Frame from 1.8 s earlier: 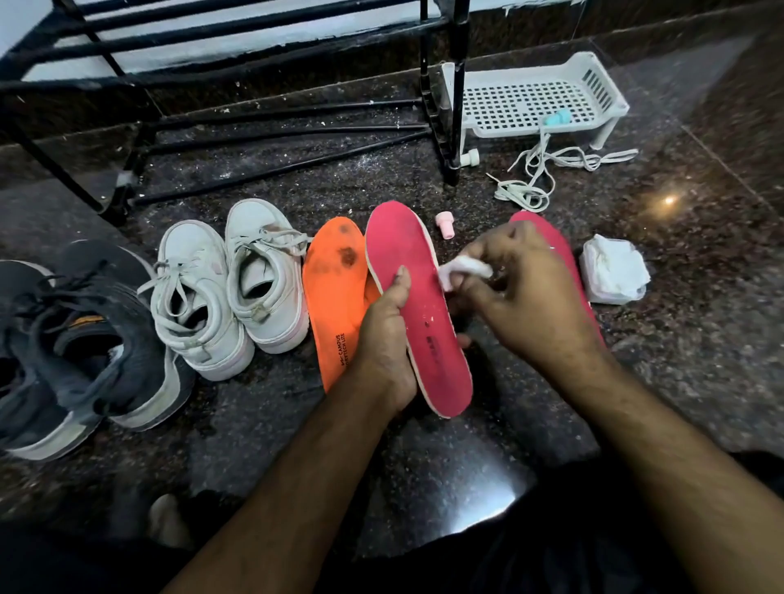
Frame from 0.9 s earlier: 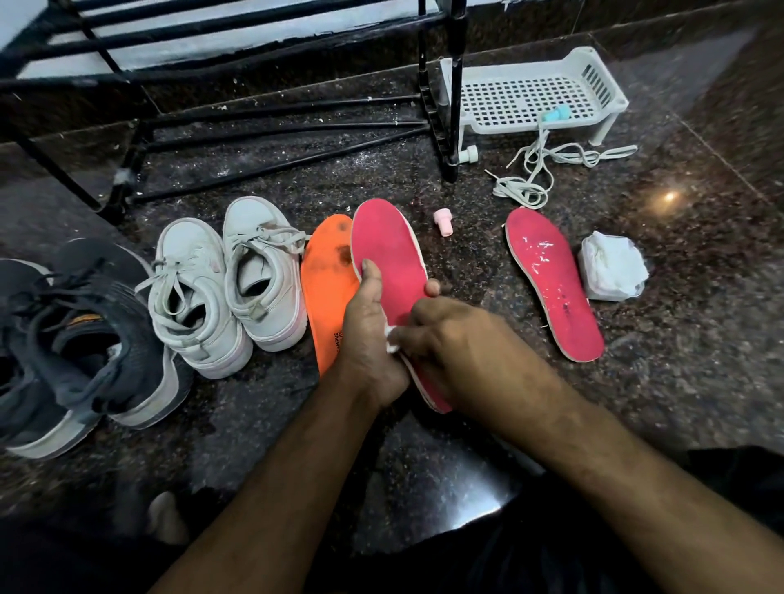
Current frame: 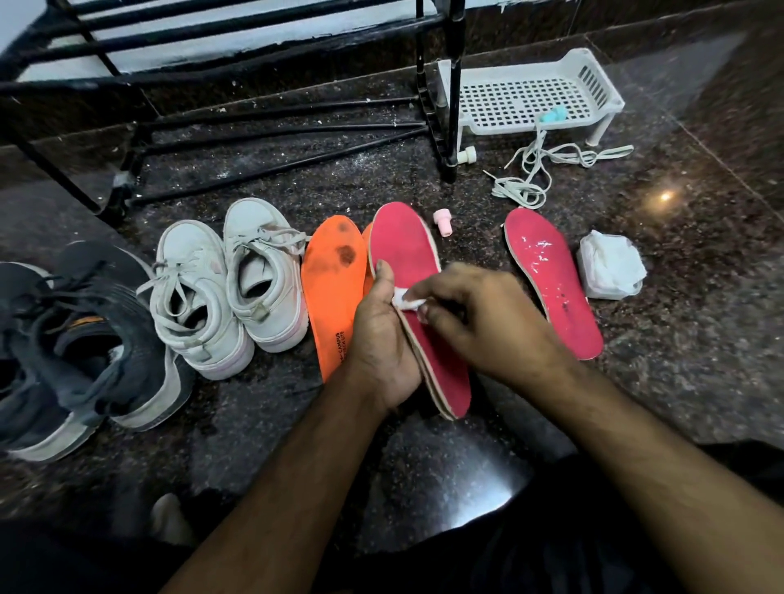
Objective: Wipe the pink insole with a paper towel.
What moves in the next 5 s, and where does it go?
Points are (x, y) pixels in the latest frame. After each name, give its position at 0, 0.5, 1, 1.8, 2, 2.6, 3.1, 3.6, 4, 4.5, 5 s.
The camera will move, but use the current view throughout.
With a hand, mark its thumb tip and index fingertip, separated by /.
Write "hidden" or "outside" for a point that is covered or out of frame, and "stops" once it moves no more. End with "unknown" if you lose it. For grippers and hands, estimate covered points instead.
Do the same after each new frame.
pink insole: (419, 312) (433, 317) (407, 307) (434, 316) (421, 313) (414, 315) (410, 311) (431, 318) (425, 311) (415, 305) (397, 299)
crumpled white paper towel: (407, 300) (436, 268) (433, 351) (442, 262) (425, 322) (424, 366) (414, 342) (445, 260) (425, 329) (430, 360) (404, 337)
left hand: (393, 258)/(457, 276) (429, 276)/(466, 282) (389, 269)/(442, 293) (423, 276)/(445, 275) (405, 278)/(447, 291) (387, 262)/(453, 285) (387, 256)/(449, 281) (416, 262)/(449, 273) (410, 265)/(453, 286) (388, 261)/(432, 272) (367, 255)/(436, 279)
right hand: (425, 312)/(404, 299) (450, 278)/(434, 262) (441, 352)/(421, 344) (457, 273)/(440, 261) (435, 329)/(431, 328) (442, 366)/(419, 364) (428, 349)/(407, 343) (461, 274)/(447, 259) (424, 337)/(420, 332) (441, 363)/(430, 363) (420, 345)/(400, 342)

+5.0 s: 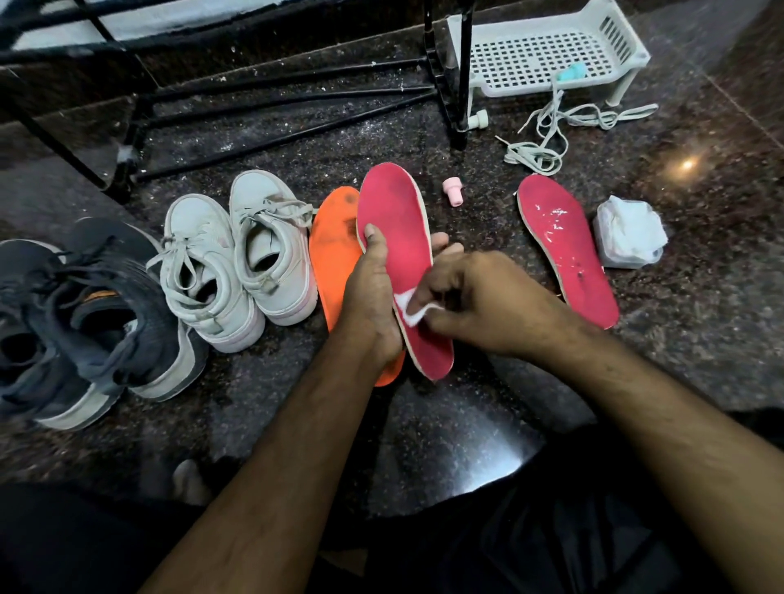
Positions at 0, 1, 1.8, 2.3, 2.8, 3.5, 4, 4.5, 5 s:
pink insole: (407, 269) (381, 261) (431, 279) (474, 294) (466, 305) (446, 289) (454, 302) (451, 298) (474, 290)
crumpled white paper towel: (414, 307) (433, 345) (423, 293) (474, 250) (445, 295) (423, 336) (492, 208) (451, 288) (467, 292)
left hand: (375, 224)/(447, 248) (359, 211)/(398, 233) unknown
right hand: (431, 315)/(410, 312) (451, 348)/(431, 352) (443, 304)/(421, 301) (491, 240)/(483, 222) (455, 304)/(445, 298) (432, 338)/(423, 333) (520, 210)/(517, 198) (469, 290)/(465, 287) (477, 294)/(475, 292)

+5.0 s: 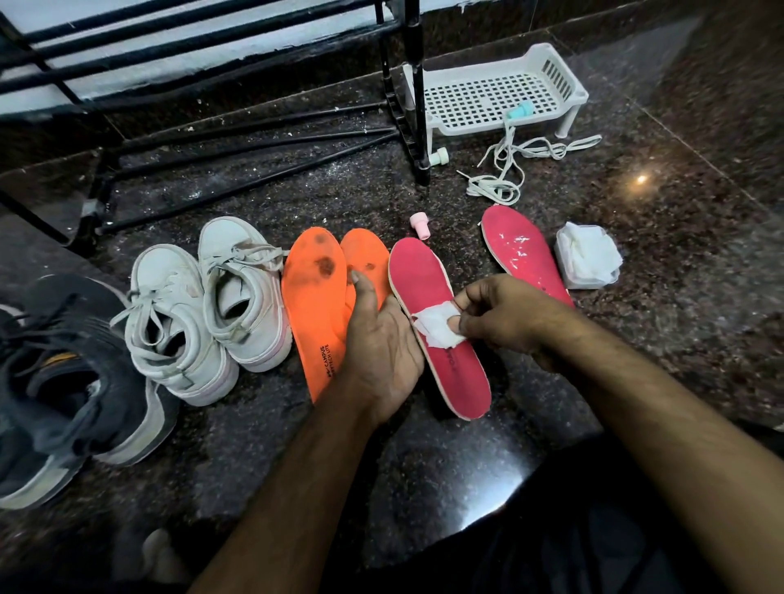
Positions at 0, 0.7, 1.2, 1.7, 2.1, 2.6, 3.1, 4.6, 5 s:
pink insole: (439, 331) (449, 263) stops
pink insole with white flecks: (527, 260) (527, 260) (563, 276) (533, 273) (540, 299) (511, 308) (482, 308) (519, 333) (500, 338)
crumpled white paper towel: (439, 325) (492, 290) (566, 325) (538, 317) (529, 330) (507, 384) (481, 306) (475, 307) (449, 338)
left hand: (368, 262)/(439, 258) (395, 273)/(435, 277) (460, 299)/(492, 311) (461, 310)/(483, 316) (448, 296)/(486, 298) (420, 281)/(497, 300) (393, 272)/(482, 271) (417, 258)/(485, 304) (396, 267)/(492, 288)
right hand: (449, 326)/(447, 324) (514, 280)/(507, 278) (562, 299)/(552, 294) (525, 288)/(537, 282) (535, 311)/(510, 309) (497, 351)/(476, 358) (479, 344)/(462, 298) (464, 304)/(452, 295) (450, 355)/(438, 325)

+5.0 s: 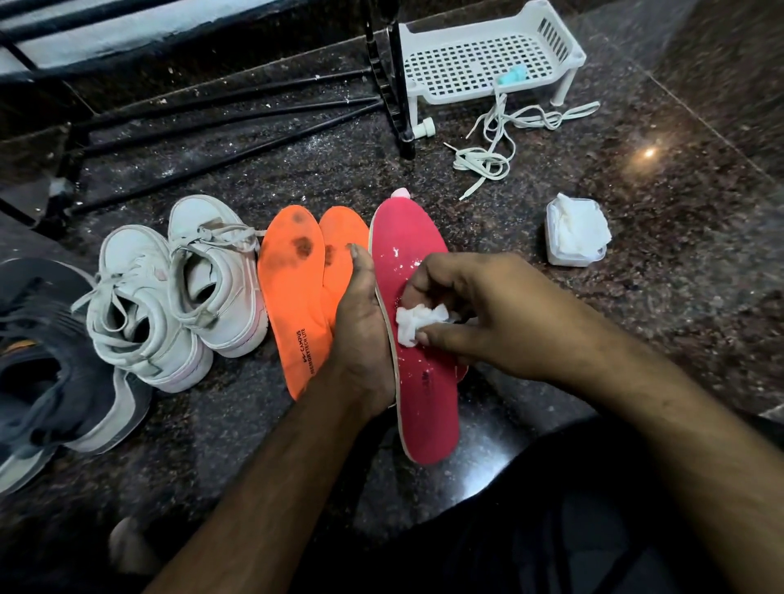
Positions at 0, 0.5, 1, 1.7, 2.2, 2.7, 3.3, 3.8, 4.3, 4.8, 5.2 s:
pink insole with white flecks: (416, 331) (424, 335) (438, 347) (438, 350) (439, 352) (449, 362) (454, 367) (455, 374) (441, 372) (434, 368) (428, 364)
crumpled white paper towel: (420, 322) (433, 270) (438, 295) (464, 277) (469, 279) (458, 270) (472, 237) (463, 253) (440, 309) (435, 333) (420, 307)
left hand: (366, 246)/(466, 268) (372, 249)/(472, 268) (399, 256)/(490, 287) (408, 257)/(490, 284) (420, 263)/(498, 293) (433, 269)/(507, 295) (431, 269)/(512, 309) (429, 268)/(508, 306) (416, 267)/(503, 307) (412, 263)/(492, 305) (405, 262)/(484, 306)
right hand: (421, 340)/(408, 309) (431, 281)/(442, 259) (442, 304)/(439, 285) (471, 279)/(468, 264) (473, 284)/(470, 268) (458, 277)/(460, 265) (473, 239)/(478, 226) (455, 260)/(456, 246) (439, 319)/(434, 313) (435, 336)/(428, 332) (424, 315)/(422, 310)

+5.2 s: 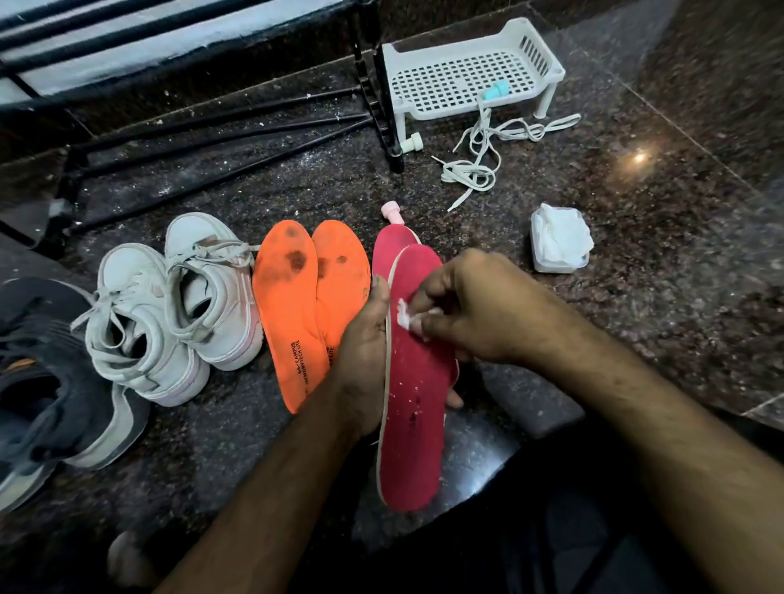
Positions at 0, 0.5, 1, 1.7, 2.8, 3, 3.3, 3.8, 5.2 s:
pink insole with white flecks: (416, 372) (424, 369) (423, 375) (424, 370) (423, 359) (424, 361) (422, 356) (420, 368) (425, 366)
crumpled white paper towel: (408, 317) (415, 275) (403, 301) (426, 255) (421, 293) (428, 293) (439, 281) (409, 311) (432, 277)
left hand: (392, 274)/(469, 314) (403, 272)/(471, 282) (401, 275)/(460, 300) (404, 272)/(476, 310) (394, 271)/(460, 300) (399, 272)/(463, 302) stops
right hand: (412, 324)/(409, 320) (422, 278)/(419, 265) (410, 305)/(407, 292) (433, 262)/(434, 245) (427, 296)/(429, 280) (427, 293)/(435, 277) (443, 279)/(452, 261) (412, 318)/(413, 301) (437, 289)/(444, 271)

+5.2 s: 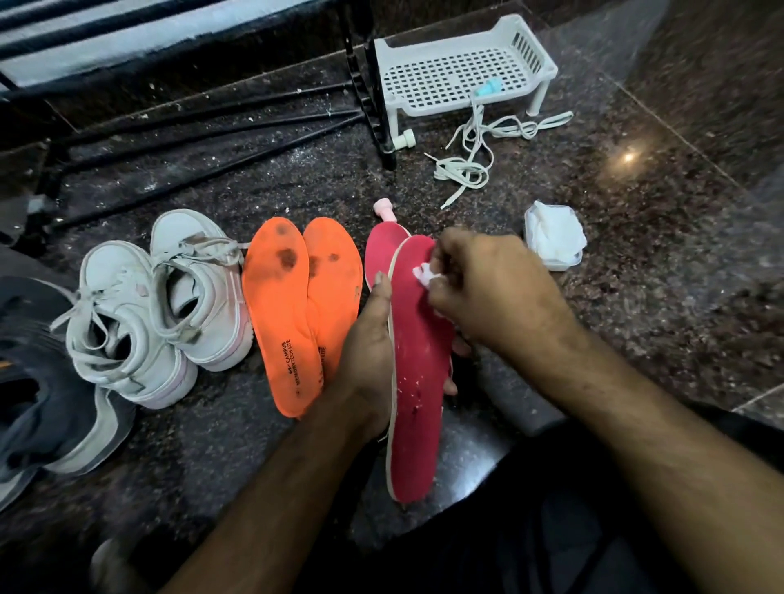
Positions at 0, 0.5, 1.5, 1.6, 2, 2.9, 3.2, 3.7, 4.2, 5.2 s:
pink insole with white flecks: (419, 365) (410, 370) (413, 357) (418, 362) (414, 358) (412, 352) (410, 352) (424, 362) (400, 349) (389, 339)
crumpled white paper towel: (426, 274) (398, 328) (423, 277) (428, 268) (430, 271) (437, 269) (421, 273) (436, 265) (435, 290) (422, 284)
left hand: (391, 271)/(457, 305) (387, 273)/(442, 295) (388, 264)/(455, 295) (392, 270)/(458, 302) (386, 265)/(459, 295) (382, 256)/(450, 294) (382, 258)/(446, 307) (399, 269)/(469, 314) (383, 260)/(421, 311) (403, 282)/(402, 280)
right hand: (431, 287)/(438, 268) (398, 334)/(397, 314) (430, 289)/(436, 273) (433, 281)/(437, 266) (429, 288)/(431, 252) (438, 272)/(446, 266) (423, 276)/(432, 276) (429, 245)/(438, 250) (428, 273)/(433, 272) (430, 262)/(434, 262)

